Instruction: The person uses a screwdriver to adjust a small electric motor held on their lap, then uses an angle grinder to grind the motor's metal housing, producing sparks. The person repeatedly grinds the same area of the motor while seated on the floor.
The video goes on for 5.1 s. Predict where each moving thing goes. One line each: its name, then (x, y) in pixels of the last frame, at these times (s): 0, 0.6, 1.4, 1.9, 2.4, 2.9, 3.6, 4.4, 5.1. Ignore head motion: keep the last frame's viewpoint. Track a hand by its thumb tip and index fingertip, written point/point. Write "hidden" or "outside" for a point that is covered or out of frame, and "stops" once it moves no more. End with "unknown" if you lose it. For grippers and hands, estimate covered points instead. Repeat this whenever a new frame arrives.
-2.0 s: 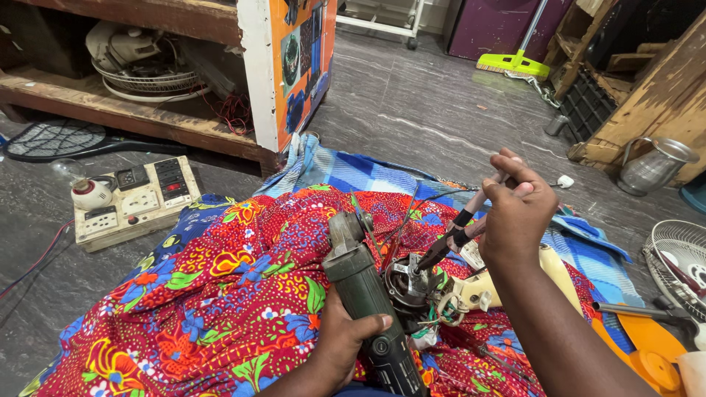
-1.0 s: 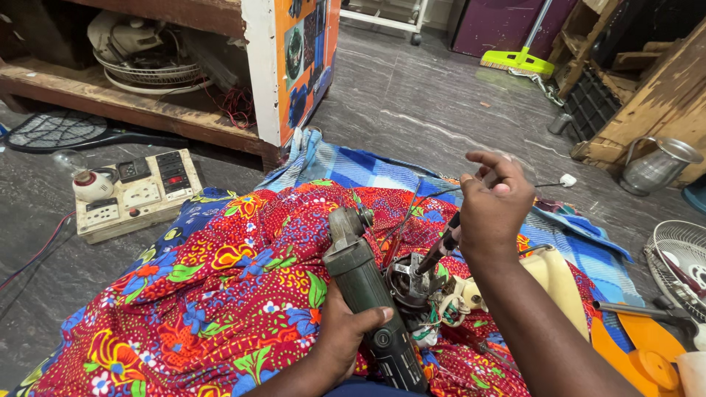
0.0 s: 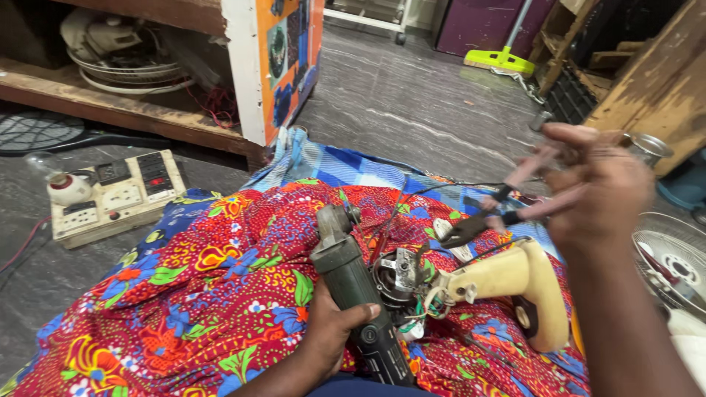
dark green angle grinder: (352, 288) (343, 289) (354, 283) (411, 301) (397, 305) stops
pink-handled pliers: (510, 206) (525, 391) (544, 393) stops
left hand: (374, 308)/(354, 270) (363, 309)/(344, 271) (371, 315)/(358, 273) (388, 337)/(399, 301) (375, 341)/(391, 310) (374, 336)/(388, 309) stops
right hand: (580, 139)/(549, 148) (508, 376)/(519, 375) (362, 360)/(368, 297) (418, 376)/(420, 327) (412, 379)/(415, 340) (407, 373)/(413, 339) (406, 372)/(410, 334) stops

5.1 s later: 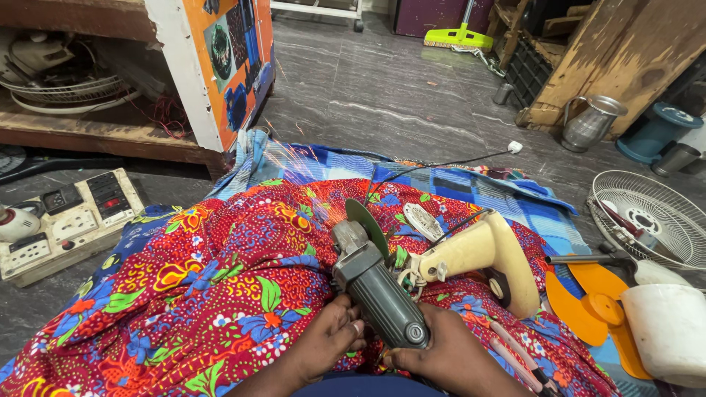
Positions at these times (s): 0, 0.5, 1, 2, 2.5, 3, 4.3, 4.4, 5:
right hand: (394, 359)/(392, 319) (396, 358)/(394, 319) (393, 357)/(395, 317) (394, 357)/(396, 319) (397, 357)/(403, 321) (397, 358)/(397, 320) (400, 355)/(397, 322) (400, 355)/(400, 322) (398, 357)/(407, 335)

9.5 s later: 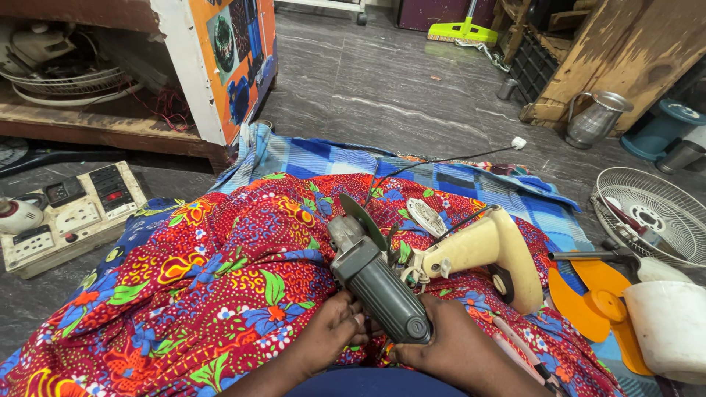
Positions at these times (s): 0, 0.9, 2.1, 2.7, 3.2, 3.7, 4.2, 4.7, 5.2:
dark green angle grinder: (376, 287) (383, 284) (351, 278) stops
pink-handled pliers: (526, 356) (526, 356) hidden (524, 354) (503, 211) (440, 189) (430, 203) (433, 198) (424, 203)
left hand: (362, 318)/(374, 291) (366, 314)/(377, 290) (369, 301)/(365, 275) (364, 299)/(356, 268) stops
right hand: (397, 353)/(407, 319) (396, 350)/(402, 320) (468, 314)/(481, 290) (514, 334)/(524, 311) (556, 154)/(532, 166) (471, 146)/(453, 131) (448, 166)/(439, 149) (456, 162)/(446, 144) (439, 161)/(432, 146)

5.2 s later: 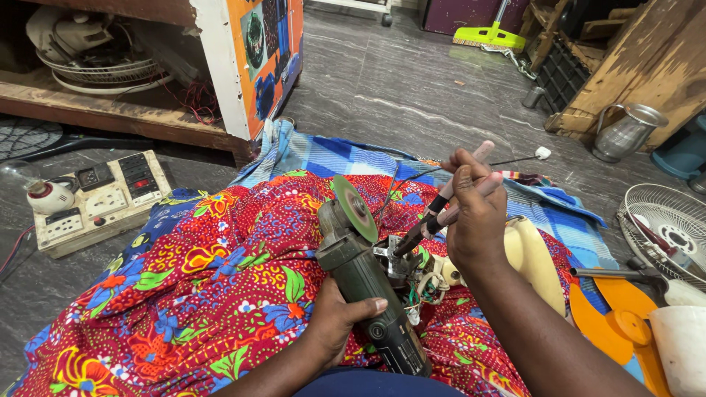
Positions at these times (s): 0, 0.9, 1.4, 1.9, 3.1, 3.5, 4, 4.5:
dark green angle grinder: (364, 281) (363, 281) (365, 281) (365, 280) (398, 282) (390, 284) stops
pink-handled pliers: (445, 210) (422, 205) (547, 204) (503, 344) (518, 351) stops
left hand: (381, 304)/(374, 275) (379, 305)/(372, 277) (381, 303)/(376, 278) (382, 304)/(374, 274) (386, 318)/(392, 280) (378, 308)/(386, 290) stops
right hand: (463, 168)/(455, 153) (439, 180)/(411, 184) (570, 146)/(539, 168) (479, 344)/(493, 325) (421, 360)/(420, 304) (405, 356)/(416, 310) stops

